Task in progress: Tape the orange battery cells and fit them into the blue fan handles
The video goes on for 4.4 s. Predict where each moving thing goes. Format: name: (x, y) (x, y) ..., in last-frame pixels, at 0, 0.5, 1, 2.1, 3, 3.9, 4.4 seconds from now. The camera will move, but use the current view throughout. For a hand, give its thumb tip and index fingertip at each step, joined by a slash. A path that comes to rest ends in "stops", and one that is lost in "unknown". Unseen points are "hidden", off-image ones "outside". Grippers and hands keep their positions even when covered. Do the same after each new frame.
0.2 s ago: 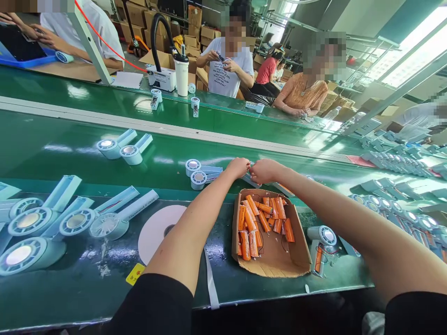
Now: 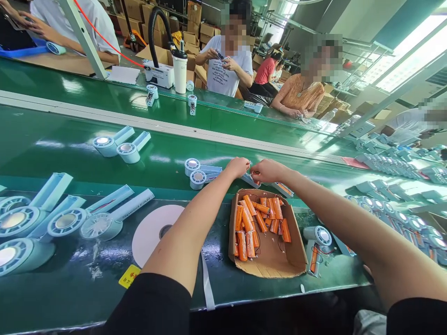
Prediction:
white tape roll: (164, 236) (164, 236) (164, 236) (164, 236) (164, 236) (166, 236) (188, 236)
blue handheld fan: (249, 177) (252, 177) (258, 177) (269, 177) (280, 176) (351, 205) (351, 205)
left hand: (252, 170)/(247, 168) (256, 170)/(251, 170) (260, 170)/(255, 170) (265, 168)/(264, 172) (269, 169)/(269, 173) (165, 260)/(175, 231) (176, 263)/(178, 241)
right hand: (255, 176)/(254, 180) (255, 178)/(253, 180) (263, 177)/(258, 174) (272, 179)/(268, 167) (271, 182)/(266, 179) (343, 307)/(336, 326) outside

